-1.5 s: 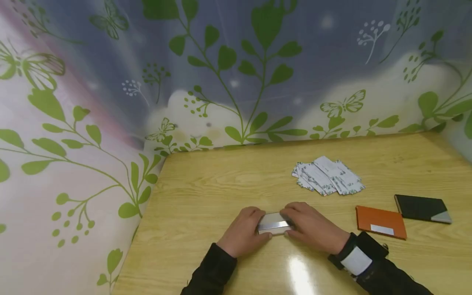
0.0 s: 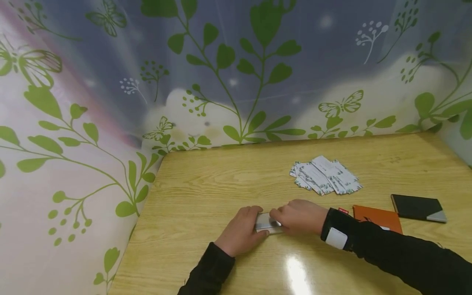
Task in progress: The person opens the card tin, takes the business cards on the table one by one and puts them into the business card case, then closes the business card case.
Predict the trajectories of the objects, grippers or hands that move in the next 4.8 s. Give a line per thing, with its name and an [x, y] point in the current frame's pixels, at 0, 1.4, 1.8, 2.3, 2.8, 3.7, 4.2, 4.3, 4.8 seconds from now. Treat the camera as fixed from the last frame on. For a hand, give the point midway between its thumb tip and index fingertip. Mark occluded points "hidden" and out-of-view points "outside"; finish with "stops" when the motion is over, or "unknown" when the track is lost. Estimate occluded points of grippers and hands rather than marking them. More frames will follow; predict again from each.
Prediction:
white leaf-patterned business card: hidden hidden hidden hidden [274, 202] [269, 220] stops
right hand: [277, 218] [279, 190] [311, 182] [314, 173] [276, 192] [274, 212] [288, 185] [298, 178] [308, 178]

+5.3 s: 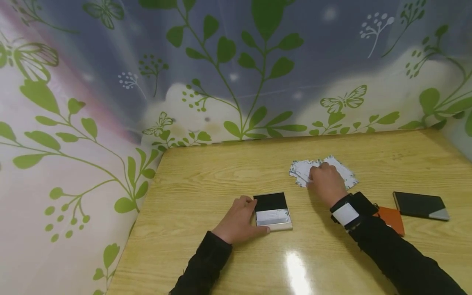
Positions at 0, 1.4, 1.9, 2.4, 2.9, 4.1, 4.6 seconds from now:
white leaf-patterned business card: hidden [271, 206] [270, 217] stops
white leaf-patterned business card: hidden hidden hidden hidden hidden [288, 180] [270, 204]
right hand: [307, 182] [272, 196] [273, 209] [293, 181] [314, 176] [284, 170] [263, 191]

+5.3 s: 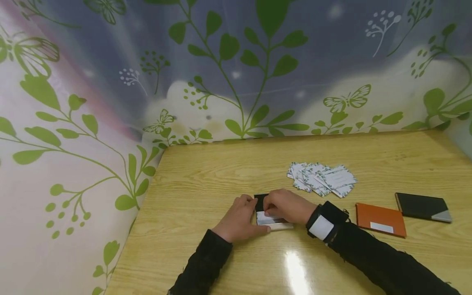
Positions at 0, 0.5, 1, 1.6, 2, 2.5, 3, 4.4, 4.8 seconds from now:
right hand: [264, 210] [288, 176] [302, 177] [308, 177] [308, 181] [306, 177] [304, 175] [261, 194] [261, 206]

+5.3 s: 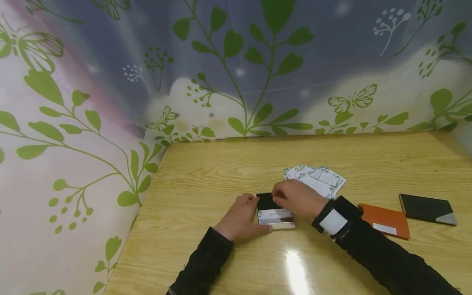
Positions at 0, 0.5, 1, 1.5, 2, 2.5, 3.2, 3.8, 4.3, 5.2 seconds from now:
white leaf-patterned business card: hidden hidden hidden [278, 196] [275, 207] [270, 216] [275, 214] stops
right hand: [272, 195] [309, 186] [309, 177] [274, 185] [269, 196] [270, 209] [306, 184] [312, 189] [314, 181] [282, 189]

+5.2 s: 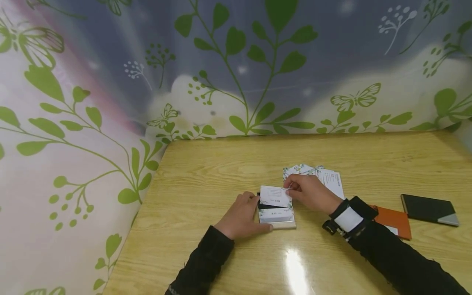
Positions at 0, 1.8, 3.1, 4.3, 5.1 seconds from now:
white leaf-patterned business card: [275, 197] hidden [275, 213] stops
white leaf-patterned business card: hidden hidden hidden [305, 171] [275, 199]

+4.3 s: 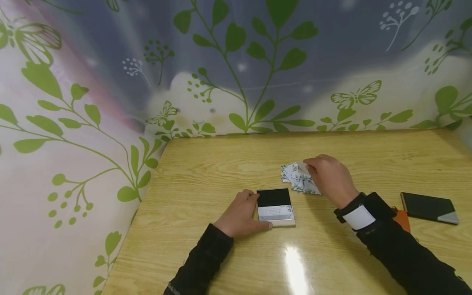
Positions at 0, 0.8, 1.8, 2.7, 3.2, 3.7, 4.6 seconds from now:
white leaf-patterned business card: [305, 170] [274, 198] [269, 212] [275, 211] [275, 211] [275, 211] hidden
white leaf-patterned business card: hidden hidden hidden hidden hidden [280, 187] [276, 206]
right hand: [302, 166] [266, 187] [265, 205] [311, 185] [314, 175] [280, 174] [270, 195]

